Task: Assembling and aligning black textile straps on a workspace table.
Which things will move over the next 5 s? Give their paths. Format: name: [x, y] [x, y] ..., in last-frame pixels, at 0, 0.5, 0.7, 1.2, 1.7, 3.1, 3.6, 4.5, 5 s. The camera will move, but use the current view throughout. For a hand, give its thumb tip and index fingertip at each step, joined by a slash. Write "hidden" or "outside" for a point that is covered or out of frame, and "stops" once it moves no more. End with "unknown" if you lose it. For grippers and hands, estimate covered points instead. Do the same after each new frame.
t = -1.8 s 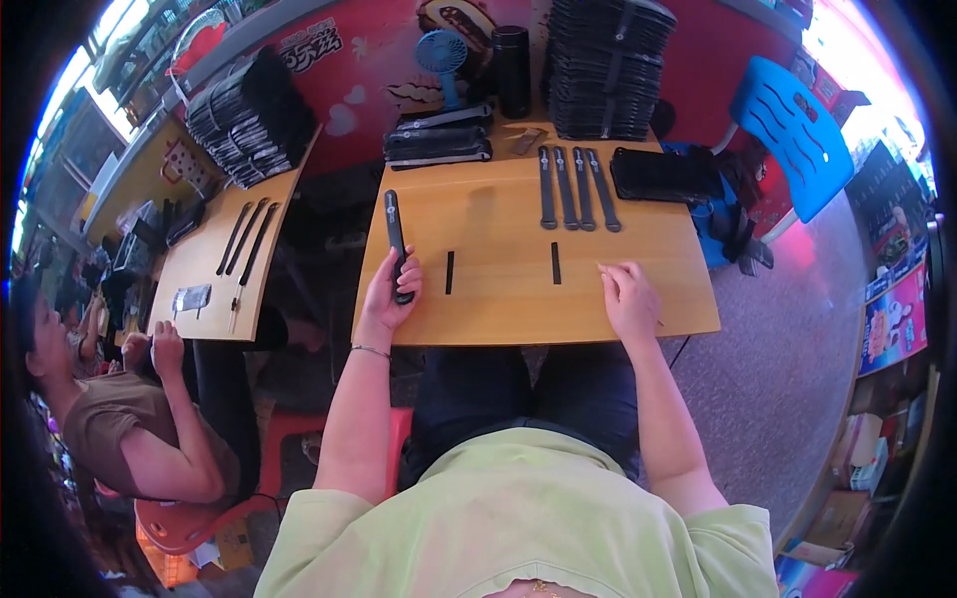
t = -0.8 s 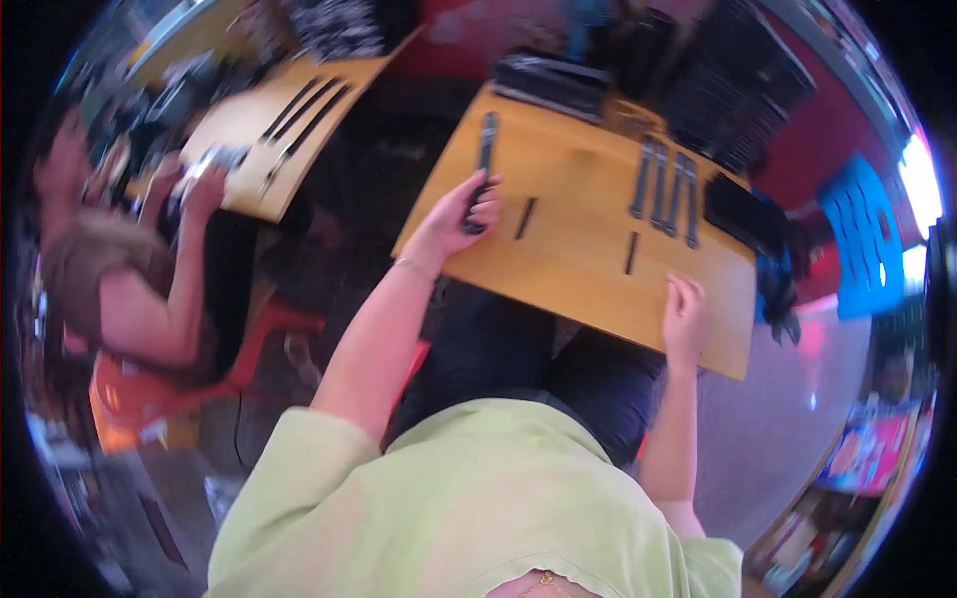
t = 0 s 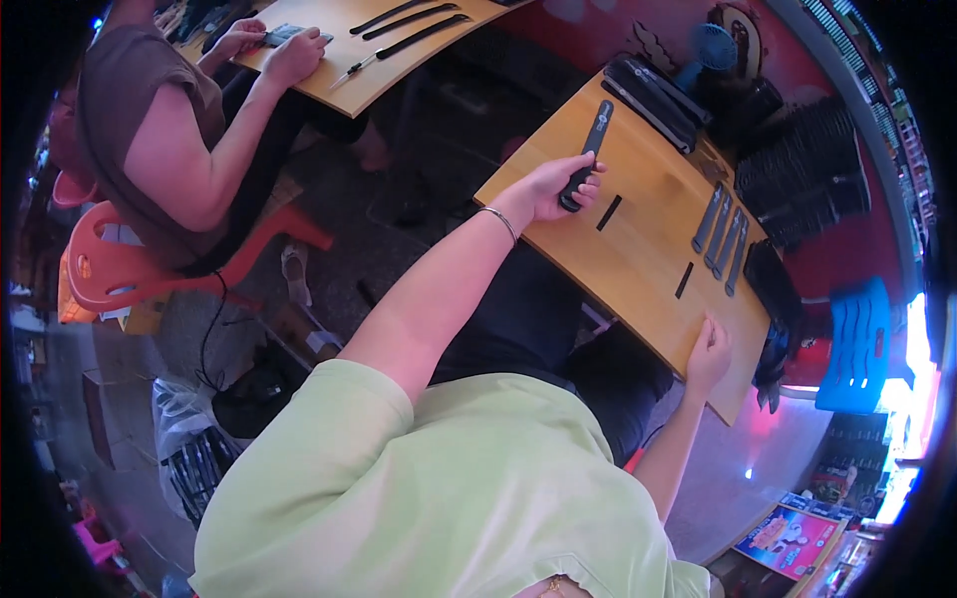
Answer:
bunch of black straps: [588, 154] [586, 150] [583, 149] [583, 149] [583, 148] [576, 141] [590, 141] [652, 154] [636, 148]
right hand: [713, 318]/[714, 311] [714, 316]/[715, 311] [712, 316]/[712, 309] [712, 314]/[714, 309] [711, 316]/[711, 311] [709, 315]/[709, 314] [706, 320]/[707, 316] [686, 252]/[705, 223] [679, 258]/[687, 226]

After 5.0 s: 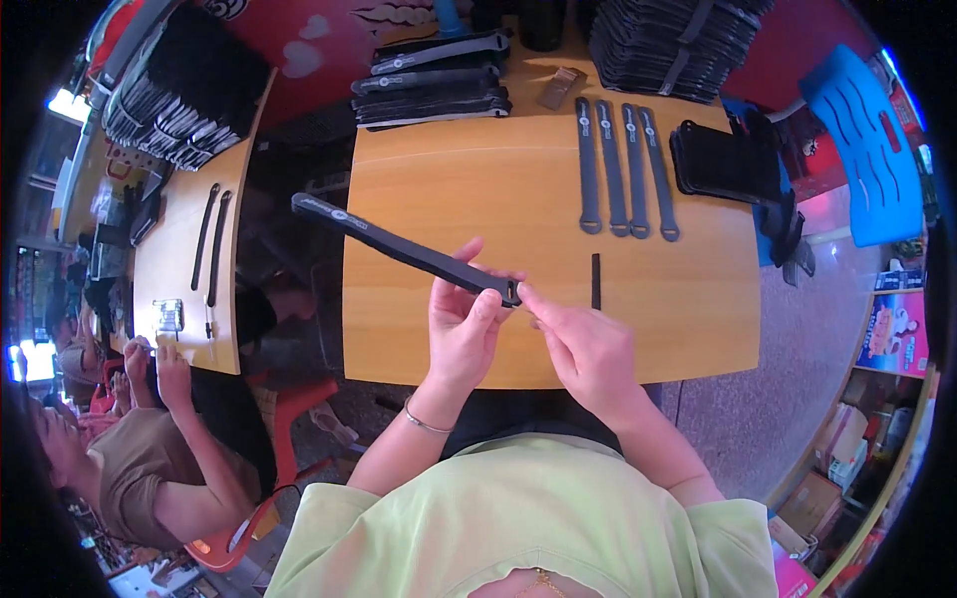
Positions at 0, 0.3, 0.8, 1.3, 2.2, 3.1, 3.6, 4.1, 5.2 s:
bunch of black straps: [411, 251] [410, 251] [406, 261] [408, 294] [449, 213] [474, 236] [491, 243] [456, 344] [376, 270]
black strap with logo: hidden hidden hidden hidden hidden hidden [494, 230] [559, 227] [549, 147]
left hand: [498, 289]/[478, 236] [503, 290]/[479, 235] [514, 295]/[484, 239] [525, 304]/[487, 248] [526, 300]/[506, 248] [498, 332]/[506, 300] [497, 315]/[503, 300] [431, 402]/[441, 399] [413, 313]/[424, 273]
right hand: [554, 320]/[531, 291] [554, 320]/[533, 286] [566, 318]/[541, 286] [546, 303]/[535, 283] [536, 304]/[530, 290] [543, 343]/[536, 322] [507, 345]/[503, 310] [615, 148]/[609, 145] [562, 200]/[565, 181]

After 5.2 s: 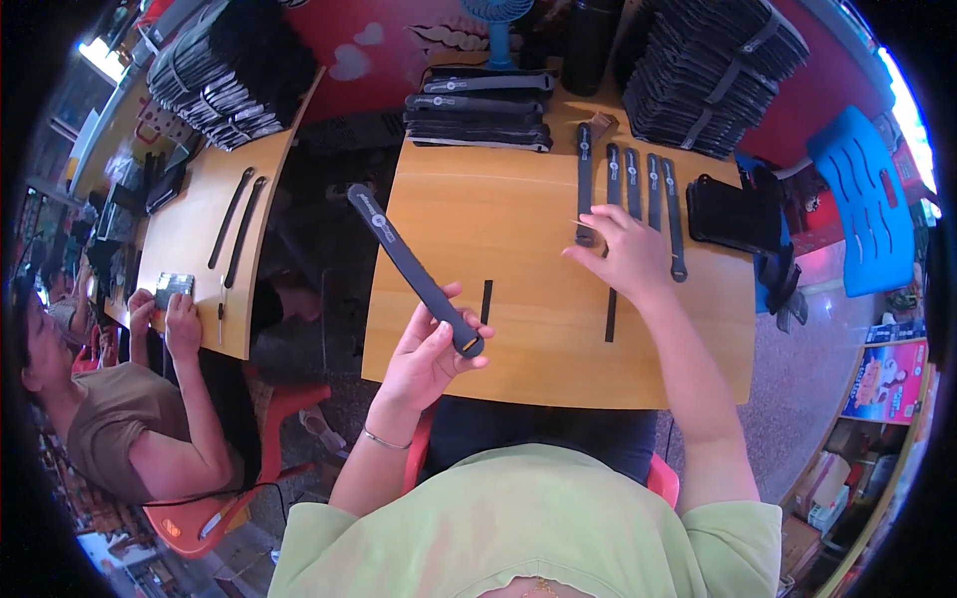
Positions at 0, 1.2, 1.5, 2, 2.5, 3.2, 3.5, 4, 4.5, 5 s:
bunch of black straps: [416, 272] [403, 283] [407, 349] [416, 357] [407, 323] [461, 223] [447, 229] [467, 218] [460, 212] [472, 236]
left hand: [447, 317]/[459, 282] [505, 311]/[478, 283] [513, 317]/[481, 300] [512, 317]/[488, 302] [517, 316]/[489, 290] [524, 307]/[508, 297] [534, 302]/[520, 283] [524, 320]/[513, 322] [531, 317]/[526, 319] [533, 334]/[514, 343]
right hand: [589, 232]/[593, 216] [552, 334]/[536, 308] [540, 330]/[532, 294] [537, 325]/[530, 293] [536, 314]/[534, 290] [542, 312]/[532, 307] [541, 304]/[534, 289] [537, 320]/[527, 317] [540, 320]/[527, 314] [547, 308]/[538, 300]

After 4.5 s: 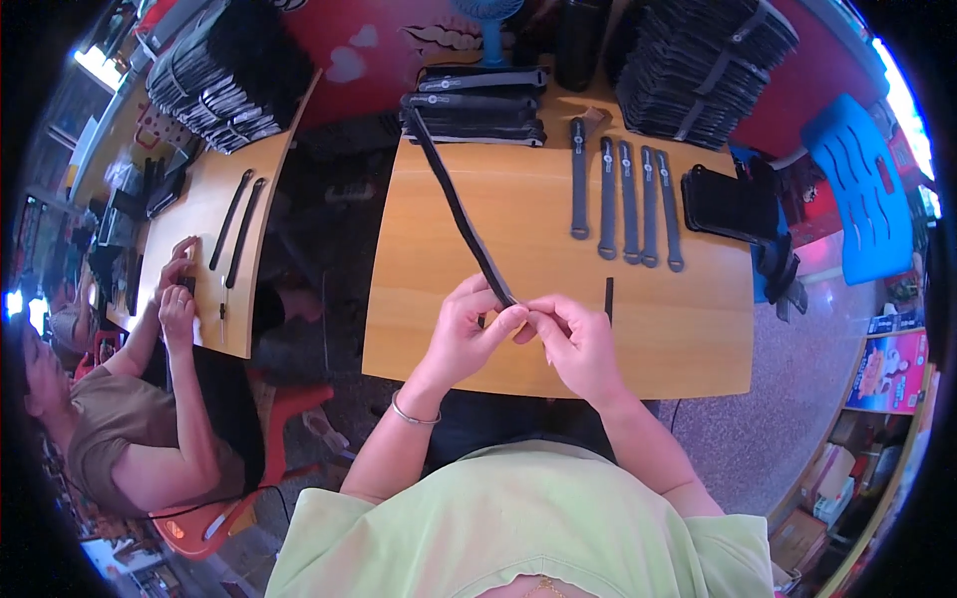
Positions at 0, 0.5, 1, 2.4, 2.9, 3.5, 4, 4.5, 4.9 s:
bunch of black straps: [455, 206] [468, 229] [484, 278] [424, 323] [430, 316] [429, 276] [417, 271] [413, 278] [405, 296]
black strap with logo: hidden hidden [490, 262] hidden [554, 135] [550, 171] stops
left hand: [528, 308]/[523, 310] [529, 325]/[511, 334] [512, 326]/[512, 296] [404, 348]/[435, 367] [416, 342]/[446, 356] [430, 299]/[459, 275] [495, 304]/[475, 264] [505, 308]/[480, 271] [506, 310]/[480, 278]
right hand: [536, 311]/[524, 306] [543, 299]/[534, 291] [558, 334]/[547, 315] [613, 76]/[613, 67] [569, 166]/[566, 159] [555, 246]/[550, 215] [545, 338]/[534, 297] [543, 332]/[537, 293] [548, 327]/[534, 295]

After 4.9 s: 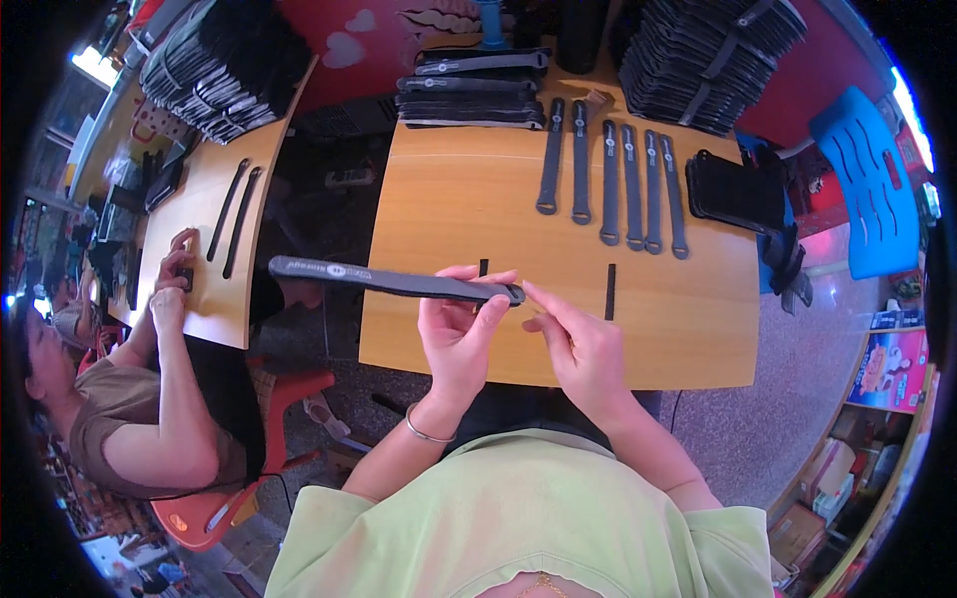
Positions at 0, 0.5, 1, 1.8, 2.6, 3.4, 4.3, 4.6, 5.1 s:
bunch of black straps: [401, 283] [415, 354] [401, 329] [413, 233] [441, 220] [509, 186] [504, 195] [553, 310] [434, 320]
black strap with logo: hidden hidden hidden hidden hidden hidden hidden [571, 304] [438, 321]
left hand: [506, 298]/[479, 264] [518, 304]/[497, 282] [507, 298]/[481, 280] [497, 283]/[476, 269] [518, 290]/[501, 274] [534, 289]/[517, 277] [534, 314]/[519, 320] [523, 379]/[507, 380] [503, 307]/[508, 290]
right hand: [549, 315]/[535, 283] [536, 308]/[527, 278] [532, 308]/[526, 268] [524, 299]/[519, 278] [533, 295]/[523, 286] [544, 289]/[534, 282] [556, 297]/[545, 285] [629, 263]/[619, 246] [535, 369]/[525, 358]

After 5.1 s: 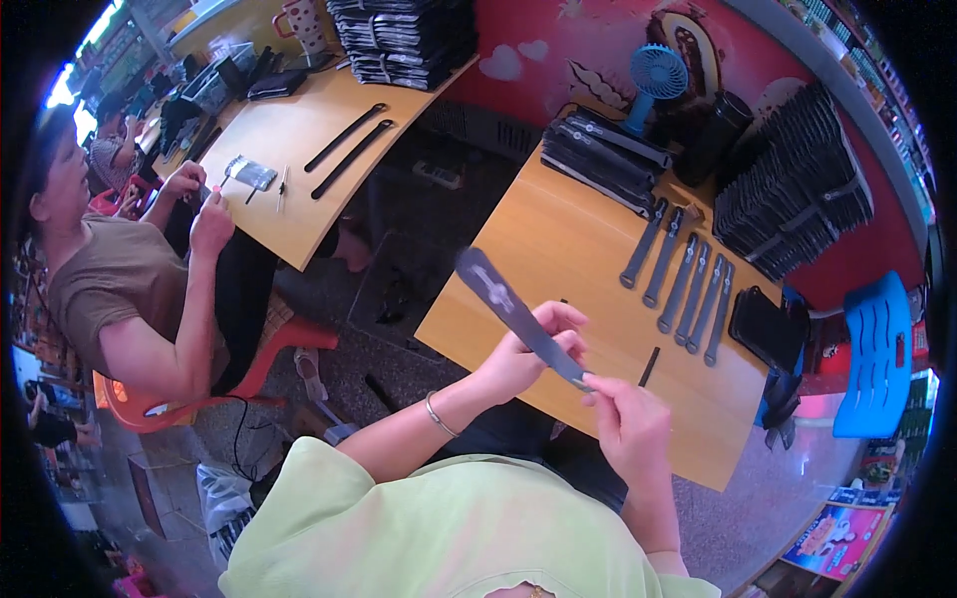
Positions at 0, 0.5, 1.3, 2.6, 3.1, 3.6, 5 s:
bunch of black straps: [523, 321] [525, 288] [556, 308] [529, 387] [443, 268] [416, 243] [544, 288]
black strap with logo: [526, 323] [539, 302] [575, 350] [664, 397] [771, 359] [579, 190] [542, 235]
left hand: [581, 335]/[587, 324] [550, 343]/[565, 310] [556, 338]/[578, 337] [495, 399]/[507, 404] [432, 279]/[459, 300] [407, 254]/[449, 246] [570, 318]/[576, 296]
right hand: [592, 392]/[593, 378] [598, 371]/[602, 360] [602, 360]/[625, 328] [708, 392]/[709, 392] [789, 368]/[789, 367] [570, 231]/[577, 228] [598, 370]/[610, 340]

